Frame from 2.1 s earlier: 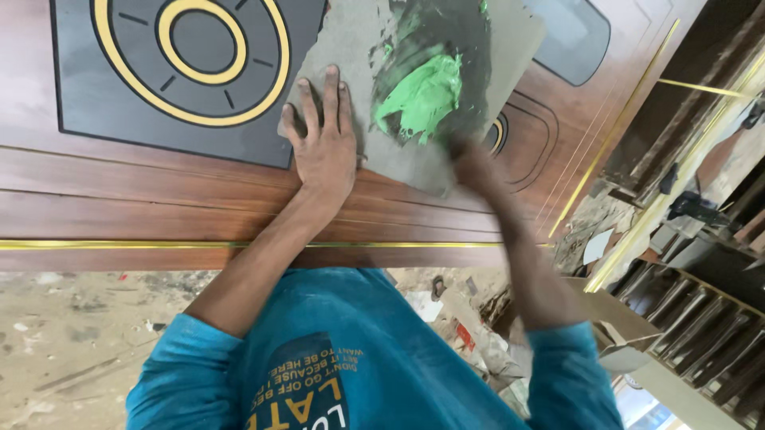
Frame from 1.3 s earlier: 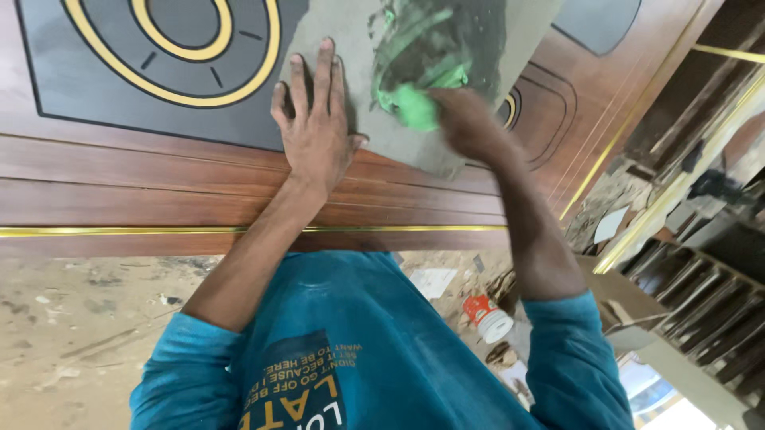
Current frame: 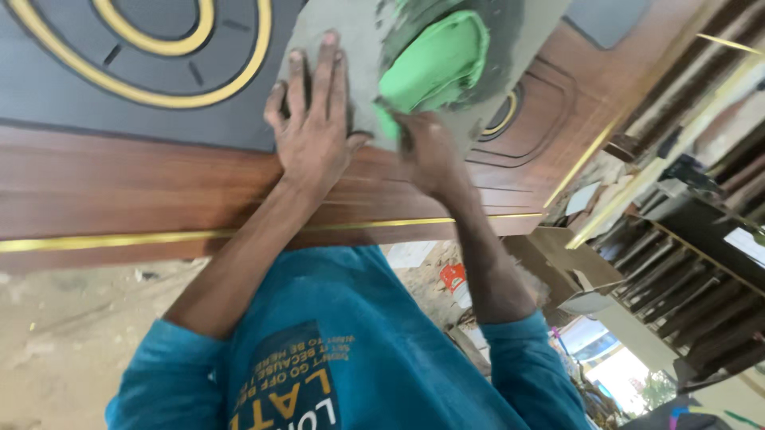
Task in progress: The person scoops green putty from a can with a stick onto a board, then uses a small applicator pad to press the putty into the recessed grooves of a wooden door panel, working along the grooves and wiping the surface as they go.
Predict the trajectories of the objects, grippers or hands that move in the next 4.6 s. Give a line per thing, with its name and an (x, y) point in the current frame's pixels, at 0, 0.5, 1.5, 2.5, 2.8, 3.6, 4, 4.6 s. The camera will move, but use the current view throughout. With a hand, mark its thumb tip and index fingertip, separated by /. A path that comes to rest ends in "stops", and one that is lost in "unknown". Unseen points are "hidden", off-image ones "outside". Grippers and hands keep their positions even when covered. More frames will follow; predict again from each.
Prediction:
small dark putty scraper: (393, 124) (406, 86) (448, 108) (469, 39) (396, 115) (470, 85) (506, 58) (422, 51)
gray mixing board with green putty: (424, 57) (419, 72) (417, 76) (410, 74) (417, 60) (412, 81) (413, 67) (410, 64)
right hand: (417, 124)/(407, 93) (420, 103)/(409, 76) (438, 117)/(445, 99) (464, 65)/(466, 47) (420, 108)/(407, 84) (462, 102)/(461, 81) (465, 67)/(466, 56) (429, 81)/(430, 65)

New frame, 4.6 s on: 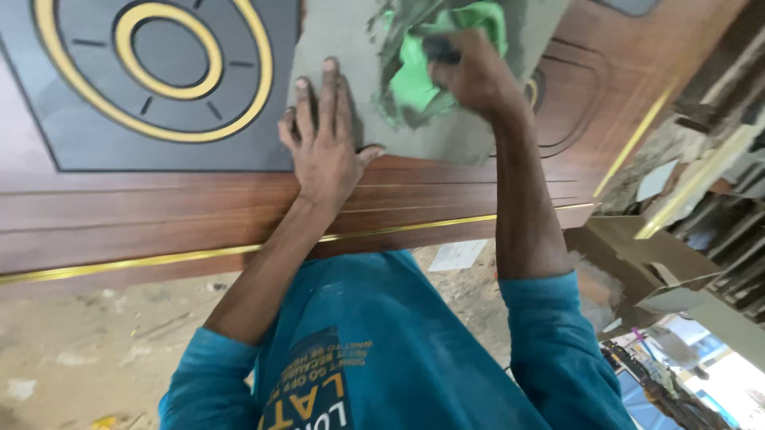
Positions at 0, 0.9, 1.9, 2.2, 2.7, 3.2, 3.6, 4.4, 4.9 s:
small dark putty scraper: (434, 50) (497, 48) (465, 4) (428, 103) (461, 73) (466, 180) (530, 211) (555, 179) (548, 168)
gray mixing board with green putty: (418, 66) (426, 65) (429, 46) (431, 34) (427, 52) (426, 12) (449, 77) stops
left hand: (381, 155)/(337, 83) (381, 155)/(335, 83) (378, 151)/(332, 78) (376, 149)/(333, 74) (370, 143)/(321, 66) (327, 96)/(274, 15) (440, 223)/(452, 197) (410, 216)/(424, 211) (413, 218)/(427, 211)
right hand: (445, 79)/(444, 63) (500, 69)/(502, 61) (473, 28)/(477, 5) (454, 94)/(438, 81) (424, 120)/(419, 91) (469, 187)/(472, 174) (528, 218)/(537, 204) (544, 191)/(549, 179) (551, 173)/(558, 166)

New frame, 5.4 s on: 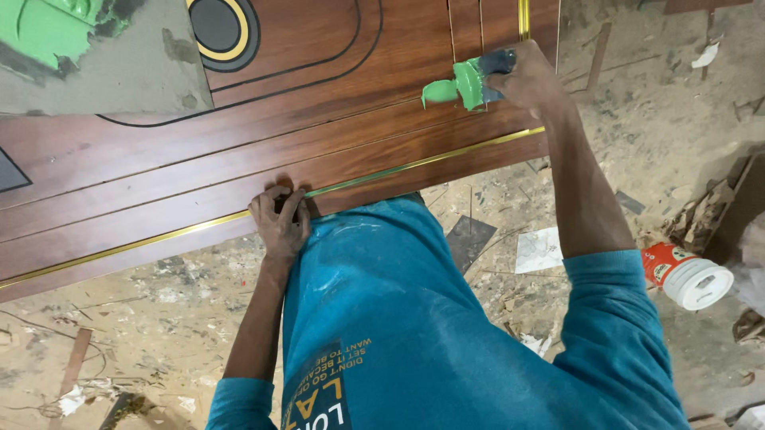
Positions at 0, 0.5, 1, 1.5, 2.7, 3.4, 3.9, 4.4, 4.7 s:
small dark putty scraper: (484, 79) (445, 81) (473, 127) (523, 102) (374, 120) (232, 135) (324, 92) (118, 178) (187, 163)
left hand: (301, 202)/(302, 191) (298, 204)/(301, 191) (301, 212)/(308, 199) (301, 207)/(308, 194) (173, 217)/(162, 209) (143, 225)/(114, 209) (55, 266)/(27, 266) outside outside
right hand: (491, 82)/(488, 70) (450, 83)/(455, 73) (479, 136)/(468, 115) (525, 107)/(528, 96) (390, 158)/(373, 132) (252, 144)/(229, 128) (315, 98)/(319, 86) (136, 187)/(105, 171) (202, 167)/(183, 153)

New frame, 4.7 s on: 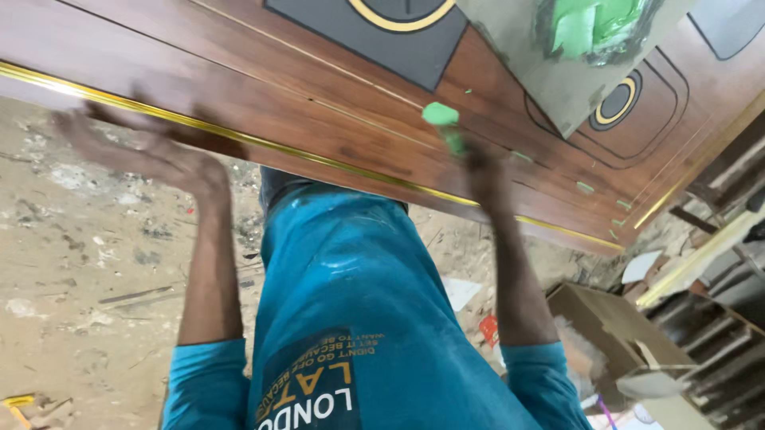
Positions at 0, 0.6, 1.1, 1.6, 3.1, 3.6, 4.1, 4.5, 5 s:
small dark putty scraper: (455, 141) (310, 75) (395, 86) outside outside outside (484, 65) outside (564, 77)
left hand: (140, 132)/(80, 106) outside outside outside outside outside outside (478, 98)/(506, 32) (436, 97)/(457, 68)
right hand: (468, 153)/(463, 134) (312, 103)/(307, 60) (386, 84)/(387, 73) (205, 10)/outside outside outside (480, 74)/(488, 63) outside (557, 86)/(563, 67)

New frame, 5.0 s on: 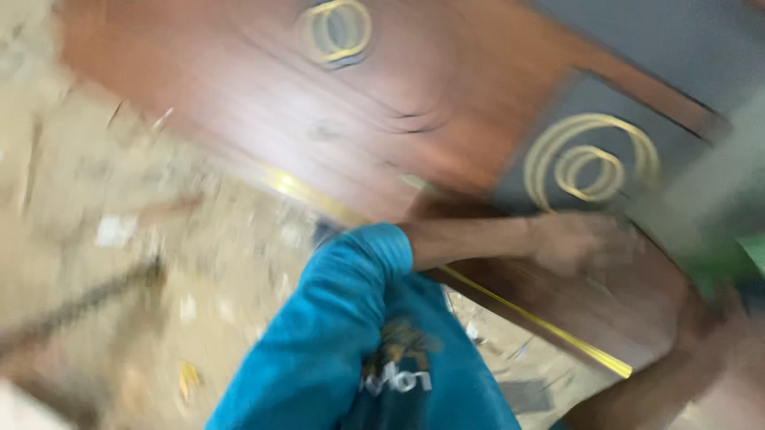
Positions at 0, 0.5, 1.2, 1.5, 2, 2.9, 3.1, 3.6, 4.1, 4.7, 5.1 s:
small dark putty scraper: (729, 272) (283, 97) (252, 67) (195, 73) (282, 138) (177, 92) (217, 105) (152, 86) (259, 141) (249, 138) (336, 179)
left hand: (588, 273)/(609, 256) (59, 38)/(40, 23) (108, 33)/(99, 20) (98, 30)/(103, 24) (92, 31)/(99, 24) (150, 45)/(145, 13) (144, 41)/(142, 12) (107, 9)/outside (96, 20)/outside (53, 20)/outside (125, 85)/(93, 52)
right hand: (720, 280)/(729, 263) (285, 110)/(291, 98) (246, 70)/(254, 59) (202, 78)/(217, 76) (294, 154)/(290, 133) (175, 123)/(169, 98) (210, 109)/(215, 100) (160, 94)/(169, 96) (252, 166)/(251, 138) (253, 149)/(268, 145) (332, 194)/(334, 174)

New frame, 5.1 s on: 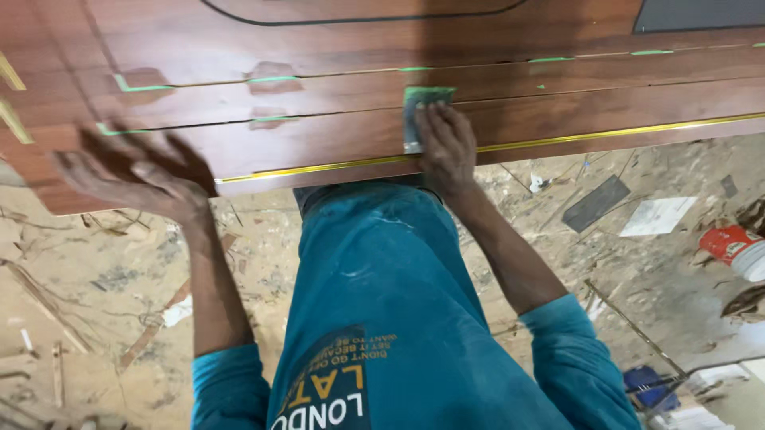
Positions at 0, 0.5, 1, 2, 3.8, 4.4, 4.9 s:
small dark putty scraper: (426, 113) (480, 111) (484, 118) (498, 96) outside (656, 102) (608, 93)
left hand: (141, 162)/(76, 147) (135, 149)/(79, 125) (128, 149)/(69, 135) (378, 152)/(349, 116) outside (458, 130)/(430, 115) (494, 121)/(457, 108)
right hand: (429, 132)/(422, 108) (476, 116)/(469, 105) (481, 132)/(487, 124) (518, 95)/(520, 88) outside (660, 123)/(657, 107) (634, 99)/(637, 88)

